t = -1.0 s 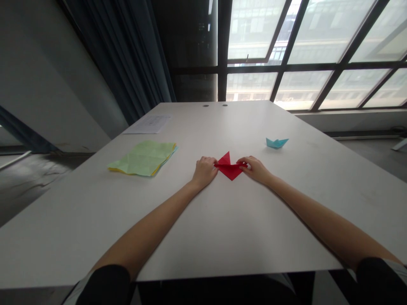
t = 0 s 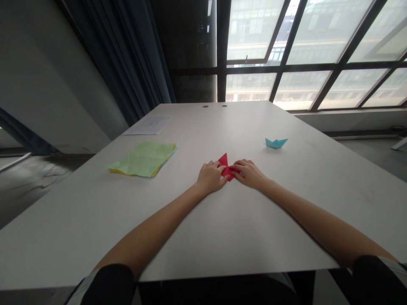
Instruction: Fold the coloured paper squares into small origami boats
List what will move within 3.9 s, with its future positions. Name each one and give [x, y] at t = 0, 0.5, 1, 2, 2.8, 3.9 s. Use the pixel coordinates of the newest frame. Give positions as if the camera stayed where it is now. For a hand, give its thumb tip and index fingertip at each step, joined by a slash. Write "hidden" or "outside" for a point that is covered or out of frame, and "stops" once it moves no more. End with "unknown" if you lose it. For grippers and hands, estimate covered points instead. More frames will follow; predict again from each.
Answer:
left hand: [230, 176]/[226, 169] [231, 177]/[226, 169] [224, 170]/[218, 159] [215, 169]/[220, 163] [222, 175]/[225, 175] [223, 176]/[223, 177]
right hand: [233, 173]/[229, 169] [237, 167]/[238, 171] [237, 168]/[237, 169] [237, 174]/[232, 169] [238, 174]/[228, 171] [237, 180]/[234, 181]

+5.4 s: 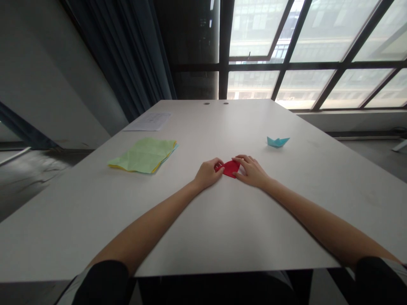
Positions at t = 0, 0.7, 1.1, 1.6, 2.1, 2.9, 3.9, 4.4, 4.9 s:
red origami paper: [230, 169] [234, 158] [234, 159] [234, 161] [229, 164] [232, 162] [229, 165] [234, 169] [242, 163]
left hand: [223, 168]/[224, 166] [226, 172]/[228, 171] [228, 174]/[229, 154] [229, 171]/[233, 158] [234, 170]/[228, 159] [232, 167]/[226, 159] [229, 168]/[231, 157] [228, 172]/[233, 155] [236, 174]/[237, 157]
right hand: [235, 173]/[233, 159] [234, 168]/[230, 165] [233, 167]/[230, 157] [231, 173]/[228, 165] [230, 175]/[230, 158] [235, 171]/[230, 160] [234, 169]/[229, 161] [239, 169]/[234, 159] [242, 164]/[237, 158]

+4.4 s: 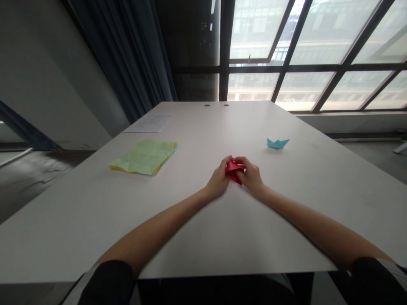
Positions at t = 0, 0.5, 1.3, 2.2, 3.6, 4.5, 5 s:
red origami paper: [234, 170] [242, 165] [238, 174] [241, 170] [230, 171] stops
left hand: [228, 174]/[233, 157] [236, 176]/[237, 159] [231, 163]/[230, 163] [242, 170]/[233, 171] [231, 173]/[225, 165] [232, 170]/[226, 164] [229, 163]/[226, 161]
right hand: [239, 170]/[234, 161] [242, 165]/[237, 160] [236, 170]/[236, 166] [238, 167]/[238, 164] [235, 163]/[233, 161] [237, 161]/[235, 161] [238, 161]/[237, 161]

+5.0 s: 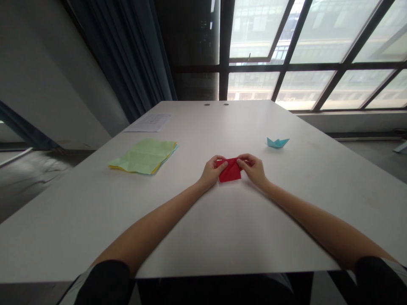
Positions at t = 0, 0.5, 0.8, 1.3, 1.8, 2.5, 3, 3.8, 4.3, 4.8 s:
red origami paper: [230, 170] [227, 173] [225, 169] [227, 173] [229, 166] [235, 159] [233, 162] [230, 169] stops
left hand: [229, 163]/[225, 161] [229, 163]/[225, 162] [225, 159]/[221, 159] [229, 165]/[226, 163] [230, 167]/[224, 158] [227, 164]/[223, 159] [227, 165]/[221, 160] [226, 164]/[222, 161] [222, 169]/[224, 167] [224, 177]/[226, 172]
right hand: [238, 160]/[237, 160] [237, 161]/[236, 164] [237, 158]/[234, 161] [233, 164]/[234, 163] [238, 158]/[237, 158] [246, 153]/[246, 159] [243, 154]/[242, 159] [235, 164]/[234, 157] [234, 172]/[227, 169] [236, 171]/[232, 171]

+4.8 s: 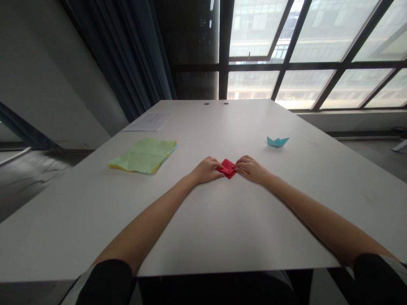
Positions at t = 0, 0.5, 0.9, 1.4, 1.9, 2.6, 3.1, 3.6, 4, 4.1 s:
red origami paper: [228, 169] [228, 169] [228, 170] [229, 169] [230, 169] [231, 169] [232, 167] [232, 161] [230, 167] [229, 167]
left hand: [224, 176]/[226, 170] [222, 167]/[225, 161] [223, 168]/[227, 169] [227, 175]/[231, 174] [224, 178]/[230, 169] [230, 180]/[229, 172] [227, 172]/[227, 172] [224, 163]/[224, 160] [221, 166]/[223, 166] [221, 167]/[223, 167]
right hand: [236, 170]/[232, 170] [237, 166]/[233, 163] [236, 167]/[231, 166] [235, 167]/[232, 167] [235, 166]/[235, 163] [239, 166]/[237, 163] [241, 168]/[232, 165] [240, 162]/[237, 160] [238, 167]/[236, 166] [238, 167]/[236, 166]

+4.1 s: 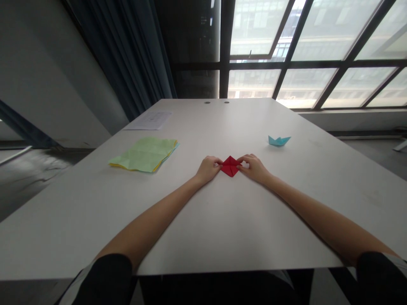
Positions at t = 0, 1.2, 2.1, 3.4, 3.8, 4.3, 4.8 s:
red origami paper: [230, 166] [232, 171] [232, 170] [232, 171] [230, 170] [229, 158] [229, 163]
left hand: [222, 165]/[224, 166] [225, 174]/[228, 174] [225, 182]/[233, 180] [230, 174]/[228, 169] [230, 175]/[227, 167] [232, 163]/[227, 161] [232, 165]/[227, 161]

